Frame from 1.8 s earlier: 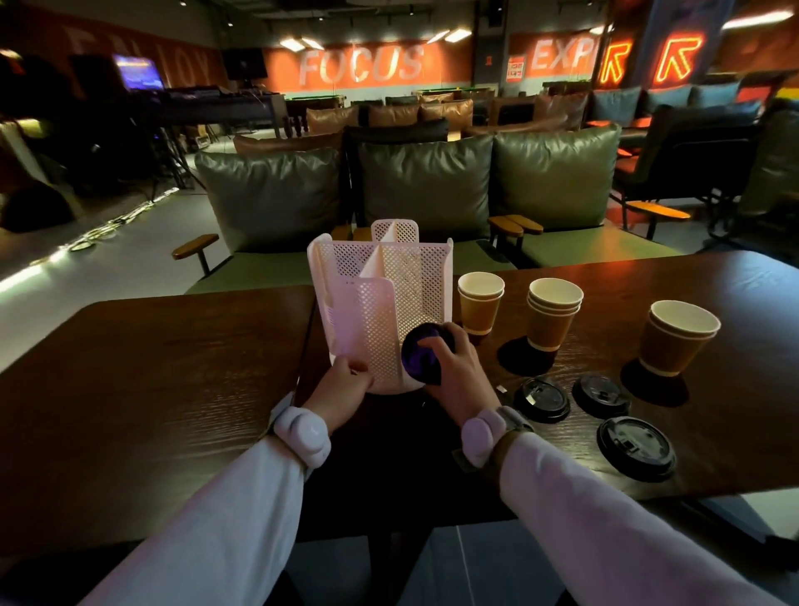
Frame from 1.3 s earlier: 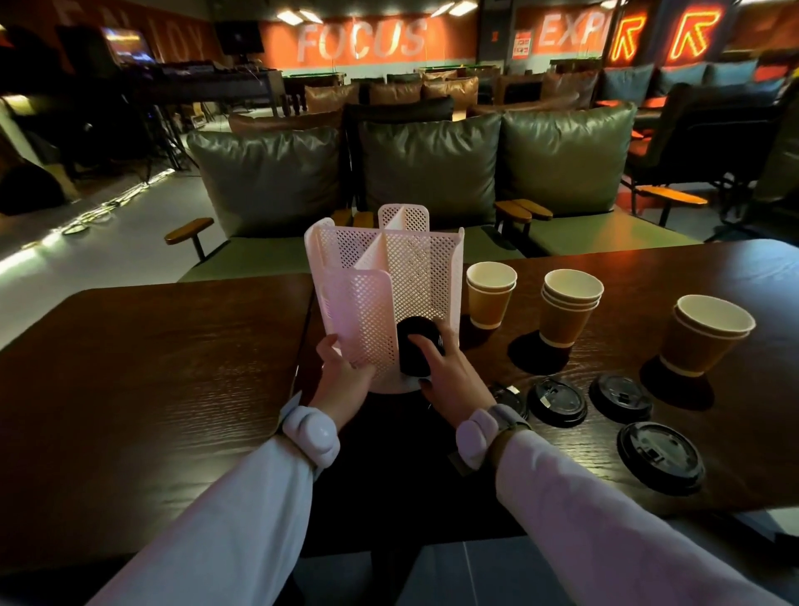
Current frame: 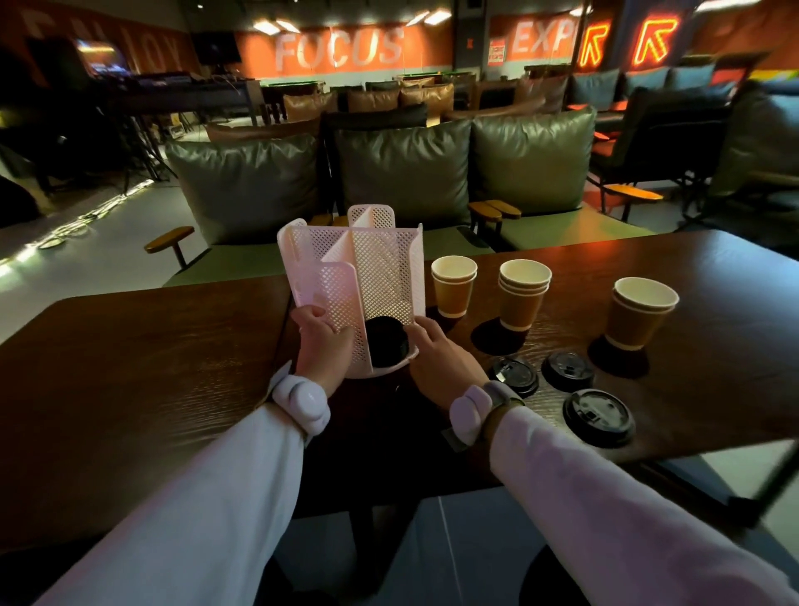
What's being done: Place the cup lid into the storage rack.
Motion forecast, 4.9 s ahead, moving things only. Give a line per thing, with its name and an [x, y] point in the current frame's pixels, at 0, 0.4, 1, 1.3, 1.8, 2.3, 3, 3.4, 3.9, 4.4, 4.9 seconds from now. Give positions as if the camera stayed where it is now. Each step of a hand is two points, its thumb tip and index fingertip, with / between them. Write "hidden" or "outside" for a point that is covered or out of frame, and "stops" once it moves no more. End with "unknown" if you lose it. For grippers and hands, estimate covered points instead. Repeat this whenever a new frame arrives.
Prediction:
large black cup lid: [599, 416] [599, 416] [595, 408] [558, 372] [414, 321] [390, 325] stops
black cup lid: hidden [466, 385] hidden hidden hidden hidden hidden hidden [409, 398] [415, 394] [408, 379]
left hand: [346, 331]/[324, 315] [451, 335]/[436, 313] [511, 343]/[502, 322] [488, 338]/[482, 317] [367, 295]/[366, 288] [344, 298]/[340, 264] [349, 313]/[336, 260] [353, 320]/[336, 253] [419, 415]/[401, 376] [430, 409]/[404, 373] [422, 397]/[395, 356]
right hand: [413, 355]/[405, 322] [506, 378]/[504, 351] [571, 408]/[610, 385] [534, 380]/[564, 349] [410, 353]/[407, 308] [380, 341]/[377, 316] [385, 334]/[383, 309] [421, 345]/[414, 325] [428, 414]/[429, 382] [450, 392]/[461, 365] [450, 394]/[472, 359]

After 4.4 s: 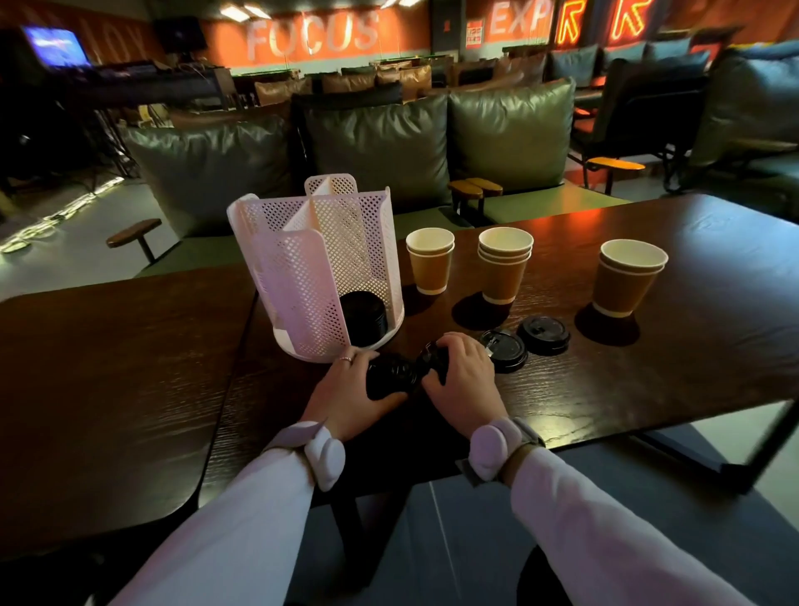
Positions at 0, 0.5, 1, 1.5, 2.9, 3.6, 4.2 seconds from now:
black cup lid: [390, 376] [381, 359] [378, 364] [379, 368] [394, 370] [402, 359] [404, 360]
black cup lid: [436, 360] [439, 357] [430, 352] [421, 369] [407, 363] hidden hidden
black cup lid: [503, 350] [503, 350] [503, 350] [503, 350] [503, 350] [510, 349] [468, 354]
left hand: [406, 391]/[379, 355] [397, 379]/[367, 336] [389, 388]/[359, 343] [401, 396]/[371, 345] [389, 373]/[385, 351] [390, 352]/[386, 357] [392, 354]/[389, 358]
right hand: [428, 371]/[439, 342] [429, 374]/[450, 336] [414, 364]/[448, 321] [399, 388]/[422, 329] [412, 361]/[418, 343] [472, 353]/[484, 328] [450, 361]/[469, 329]

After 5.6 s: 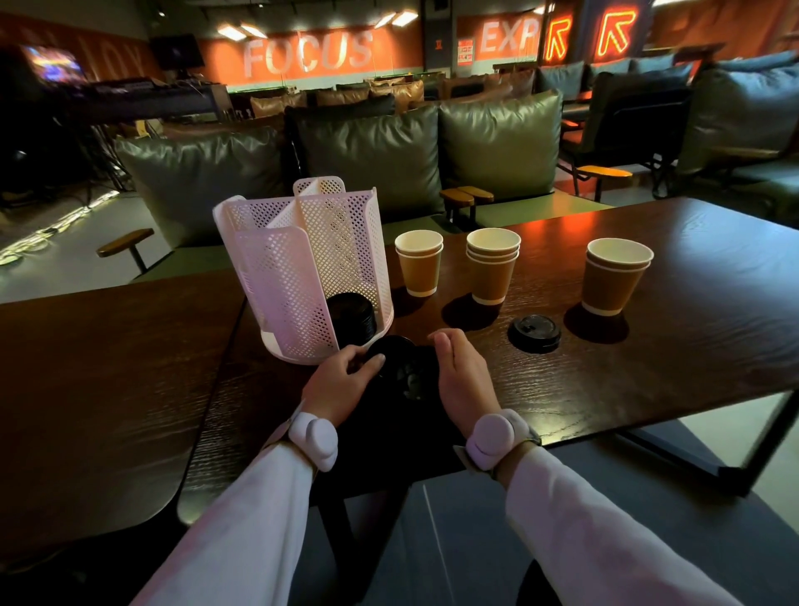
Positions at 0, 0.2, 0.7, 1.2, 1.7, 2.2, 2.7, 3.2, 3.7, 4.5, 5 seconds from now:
black cup lid: [422, 370] [428, 359] [430, 355] [431, 350] [412, 354] [405, 357] [400, 353] hidden hidden hidden hidden
black cup lid: [534, 332] [534, 332] [534, 332] [534, 332] [534, 332] [534, 332] [534, 332] [534, 332] [504, 336] [453, 342] [399, 349]
left hand: [382, 355]/[378, 357] [382, 354]/[378, 358] [383, 355]/[380, 360] [384, 355]/[381, 362] [378, 362]/[380, 364] [389, 357]/[386, 368] [392, 364]/[383, 361] [387, 358]/[380, 354] [386, 357]/[379, 353] [385, 355]/[380, 357] [376, 349]/[383, 339]
right hand: [439, 334]/[428, 341] [415, 346]/[423, 342] [433, 336]/[428, 326] [438, 336]/[435, 321] [416, 352]/[434, 348] [408, 355]/[417, 343] [405, 361]/[416, 345] [437, 331]/[427, 340] [488, 347]/[500, 314] [443, 354]/[465, 315] [400, 377]/[398, 329]

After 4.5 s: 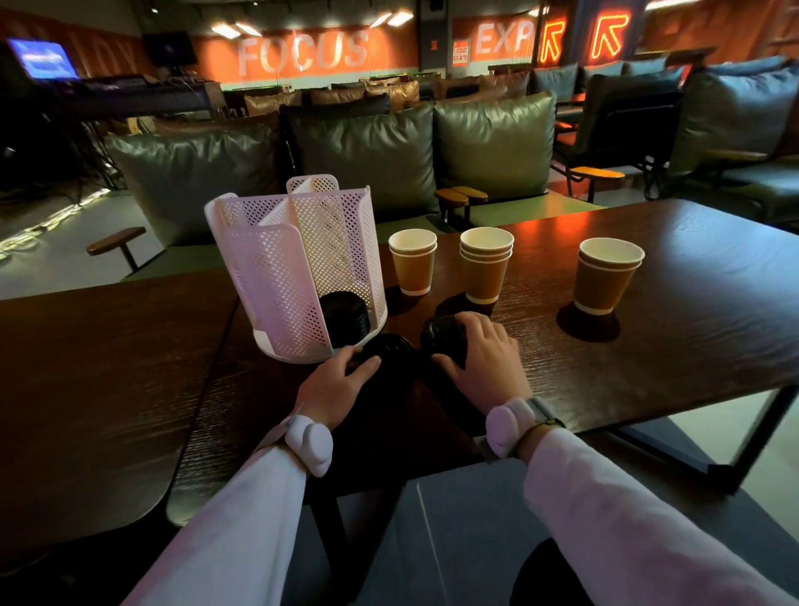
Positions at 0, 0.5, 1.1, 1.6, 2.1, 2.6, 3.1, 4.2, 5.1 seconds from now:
black cup lid: [446, 340] [392, 347] [392, 359] [389, 361] hidden hidden hidden hidden hidden
left hand: [378, 354]/[373, 355] [369, 348]/[376, 338] [359, 342]/[375, 345] [365, 353]/[377, 346] [370, 351]/[376, 347] [370, 347]/[378, 343] [327, 354]/[298, 331] [308, 356]/[280, 328] [303, 353]/[255, 327]
right hand: [436, 353]/[458, 313] [393, 375]/[391, 327] [386, 383]/[391, 345] [391, 361]/[399, 339] [402, 359]/[406, 334] [402, 353]/[406, 338] stops

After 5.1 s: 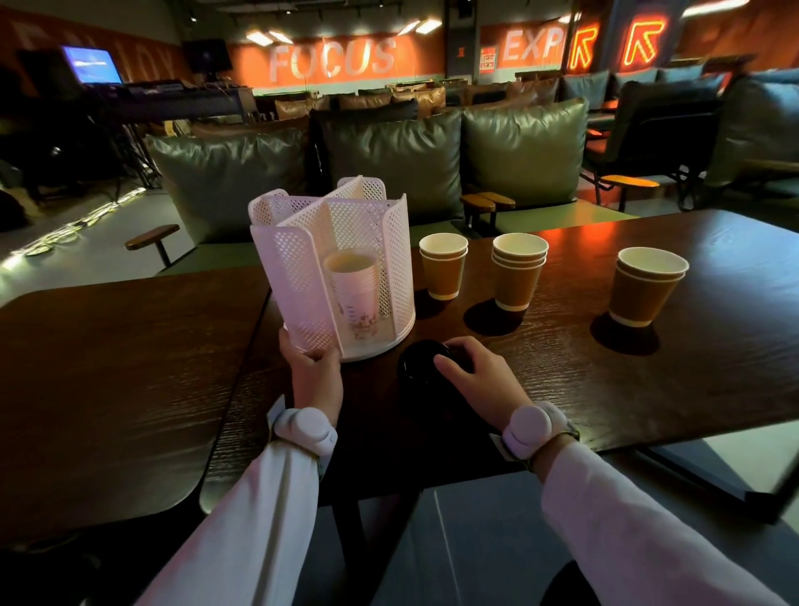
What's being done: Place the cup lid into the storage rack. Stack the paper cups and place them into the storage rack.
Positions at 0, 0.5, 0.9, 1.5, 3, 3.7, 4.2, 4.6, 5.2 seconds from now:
black cup lid: [426, 366] [427, 366] [427, 364] [427, 331] [389, 314] [394, 312] hidden hidden hidden
left hand: [333, 352]/[287, 324] [332, 360]/[310, 342] [343, 351]/[353, 336] [337, 353]/[304, 328] [342, 349]/[331, 323] [340, 348]/[330, 333] [362, 348]/[367, 354] [447, 351]/[431, 335] [470, 292]/[409, 267]
right hand: [435, 354]/[439, 343] [435, 355]/[439, 343] [435, 353]/[440, 342] [431, 332]/[448, 310] [391, 331]/[385, 328] [426, 323]/[418, 322] [481, 335]/[471, 337] [519, 328]/[531, 319] [499, 296]/[540, 267]

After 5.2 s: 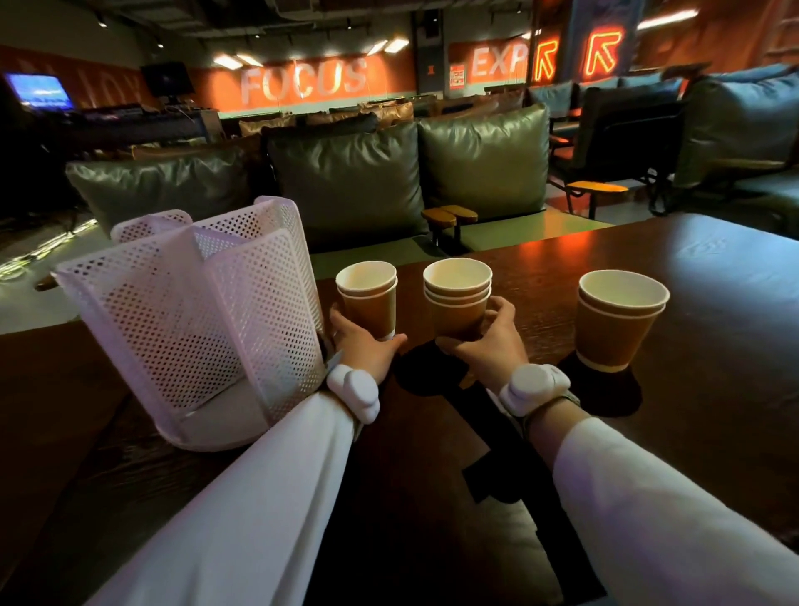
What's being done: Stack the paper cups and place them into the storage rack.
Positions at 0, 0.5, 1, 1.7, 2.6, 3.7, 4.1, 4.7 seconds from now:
two small brown paper cups: [368, 300] [375, 306] [372, 377] [376, 414] [376, 432] [488, 380] [498, 378] [445, 411]
three brown paper cups: [457, 301] [463, 304] [471, 367] [396, 293] [368, 384] [489, 331] [500, 325] [441, 355]
two wide brown paper cups: [617, 320] [617, 320] [617, 320] [617, 320] [617, 320] [614, 301] [609, 309] [531, 278]
left hand: [403, 333]/[328, 306] [402, 336]/[353, 313] [406, 431]/[377, 388] [409, 470]/[365, 403] [409, 467]/[371, 418] [517, 415]/[462, 356] [531, 411]/[473, 351] [475, 454]/[416, 381]
right hand: [436, 340]/[487, 298] [440, 335]/[483, 300] [442, 402]/[488, 359] [357, 359]/[425, 295] [337, 371]/[382, 318] [604, 317]/[597, 290] [609, 336]/[610, 305] [544, 304]/[540, 281]

